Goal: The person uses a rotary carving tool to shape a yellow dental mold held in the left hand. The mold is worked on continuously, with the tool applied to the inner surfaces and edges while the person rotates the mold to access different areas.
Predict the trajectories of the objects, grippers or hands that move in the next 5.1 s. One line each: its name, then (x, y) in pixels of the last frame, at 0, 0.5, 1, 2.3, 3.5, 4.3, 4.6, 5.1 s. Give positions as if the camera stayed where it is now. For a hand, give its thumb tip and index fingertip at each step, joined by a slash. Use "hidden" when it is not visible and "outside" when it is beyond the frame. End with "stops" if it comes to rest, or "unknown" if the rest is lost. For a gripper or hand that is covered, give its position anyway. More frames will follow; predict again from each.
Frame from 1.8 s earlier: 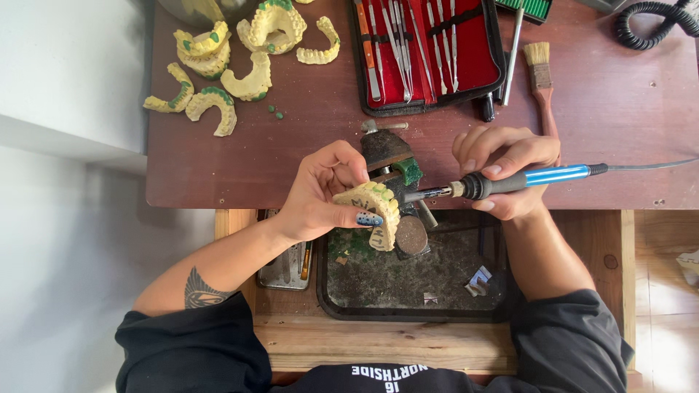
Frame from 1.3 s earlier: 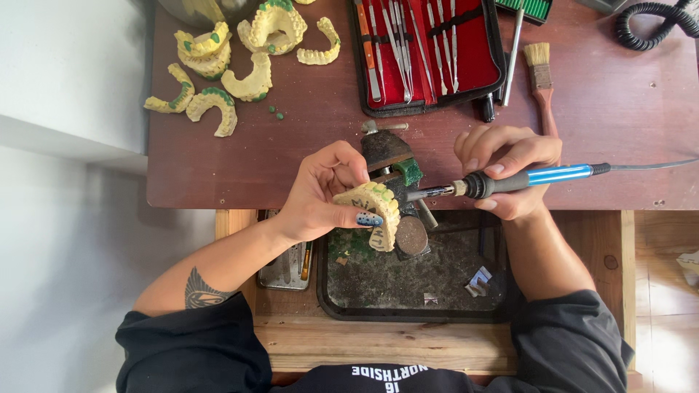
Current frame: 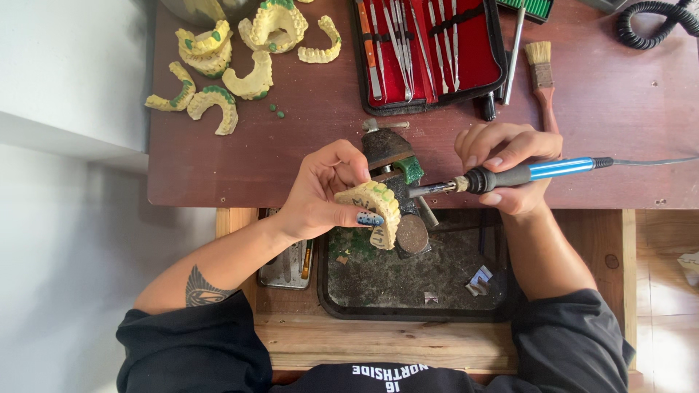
blue corded soldering iron tool: (508, 177) (508, 177) (508, 177) (538, 152) (512, 183) stops
right hand: (479, 204)/(491, 171) (478, 204)/(491, 172) (479, 203)/(492, 171) (507, 173)/(518, 144) (485, 214)/(498, 181) (488, 212)/(500, 179) stops

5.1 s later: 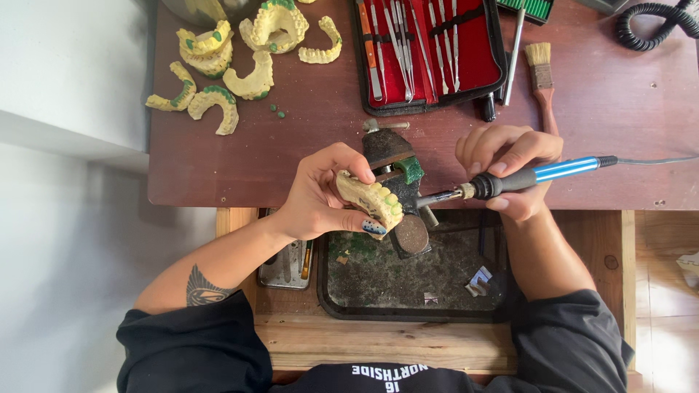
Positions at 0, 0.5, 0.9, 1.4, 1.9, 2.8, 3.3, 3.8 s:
blue corded soldering iron tool: (513, 180) (536, 155) (533, 153) (535, 154) (536, 154) (511, 182) stops
left hand: (369, 219)/(365, 177) (365, 221)/(362, 161) (368, 224)/(366, 178) (370, 222)/(369, 171) (370, 222)/(367, 172) stops
right hand: (486, 211)/(499, 176) (509, 173)/(518, 145) (504, 173)/(514, 144) (506, 173)/(515, 144) (507, 175)/(517, 146) (488, 213)/(493, 178) stops

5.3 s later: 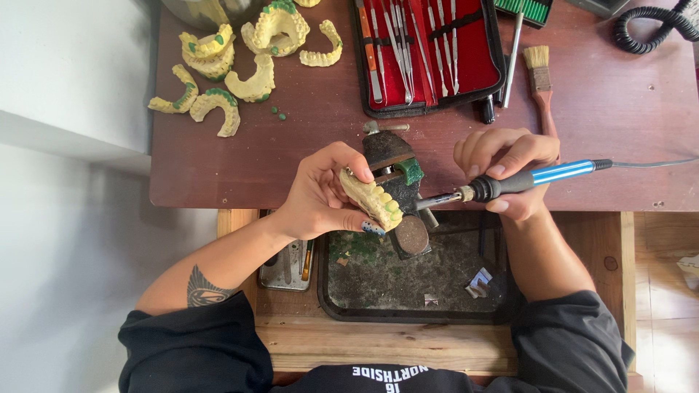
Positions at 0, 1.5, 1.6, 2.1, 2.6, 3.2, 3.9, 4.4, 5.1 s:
blue corded soldering iron tool: (511, 183) (538, 146) (535, 147) (549, 157) (549, 157) (549, 159) (548, 160) (549, 160) (517, 178)
left hand: (369, 221)/(365, 176) (358, 225)/(352, 177) (361, 223)/(358, 156) (374, 226)/(366, 183) (377, 226)/(367, 180) (379, 227)/(369, 179) (379, 226)/(371, 180) (379, 227)/(370, 181) (377, 219)/(375, 173)
right hand: (486, 214)/(495, 181) (518, 171)/(530, 133) (508, 171)/(523, 125) (513, 172)/(521, 150) (512, 174)/(521, 151) (511, 174)/(522, 154) (511, 176)/(522, 155) (510, 175)/(523, 155) (487, 208)/(495, 174)

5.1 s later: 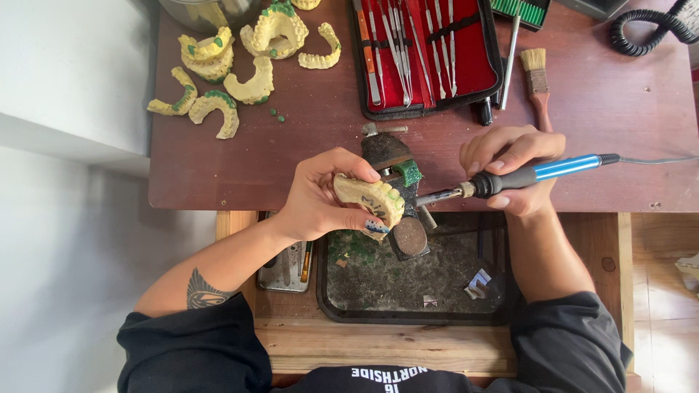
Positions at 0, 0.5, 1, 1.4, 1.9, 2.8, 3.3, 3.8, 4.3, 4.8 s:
blue corded soldering iron tool: (514, 179) (513, 180) (513, 179) (514, 178) (515, 179) (540, 158) (537, 159) (537, 159) (542, 158) (521, 178)
left hand: (376, 220)/(374, 174) (373, 221)/(374, 175) (375, 223)/(375, 175) (375, 224)/(375, 177) (375, 223)/(375, 177) (376, 228)/(370, 184) (375, 228)/(371, 182) (376, 228)/(370, 185) (380, 230)/(366, 190) (390, 230)/(368, 193)
right hand: (485, 208)/(493, 175) (486, 209)/(492, 177) (487, 207)/(490, 176) (487, 207)/(490, 176) (488, 207)/(491, 176) (504, 168)/(515, 150) (501, 168)/(514, 151) (504, 171)/(514, 150) (506, 169)/(518, 151) (496, 205)/(500, 173)

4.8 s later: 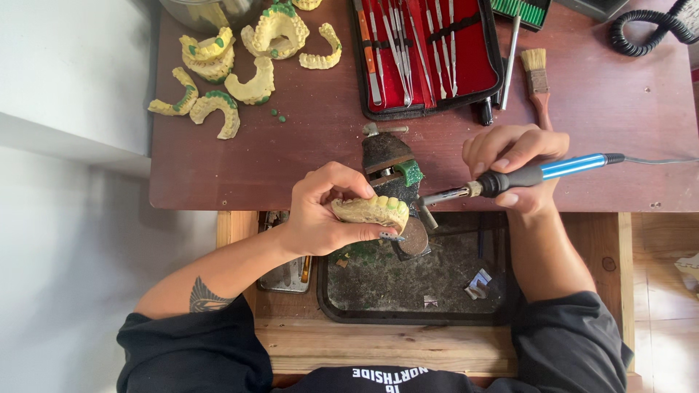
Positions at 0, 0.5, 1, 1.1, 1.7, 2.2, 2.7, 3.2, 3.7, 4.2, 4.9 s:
blue corded soldering iron tool: (521, 178) (515, 180) (516, 180) (515, 181) (516, 179) (515, 179) (516, 178) (516, 178) (517, 178) (528, 167) (536, 157)
right hand: (495, 205)/(499, 173) (488, 208)/(490, 178) (490, 207)/(491, 175) (488, 208)/(490, 178) (490, 207)/(492, 175) (489, 207)/(492, 175) (490, 204)/(493, 175) (490, 205)/(493, 174) (490, 206)/(494, 174) (507, 190)/(513, 154) (503, 173)/(513, 149)

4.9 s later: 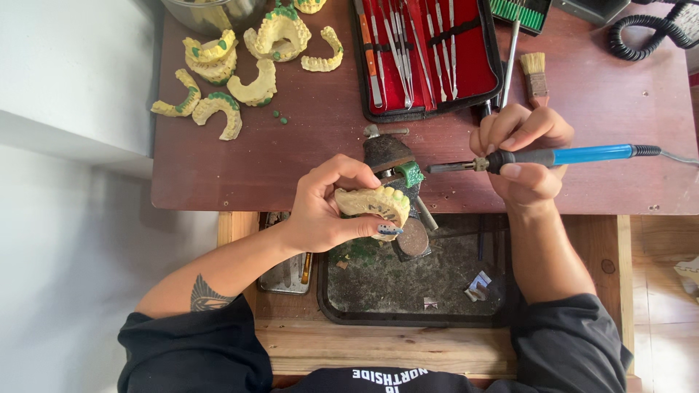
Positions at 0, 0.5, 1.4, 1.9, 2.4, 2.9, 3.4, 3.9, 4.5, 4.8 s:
blue corded soldering iron tool: (535, 158) (535, 158) (540, 162) (517, 179) stops
right hand: (503, 174)/(513, 151) (502, 178)/(512, 152) (509, 180)/(520, 155) (489, 207)/(495, 176) stops

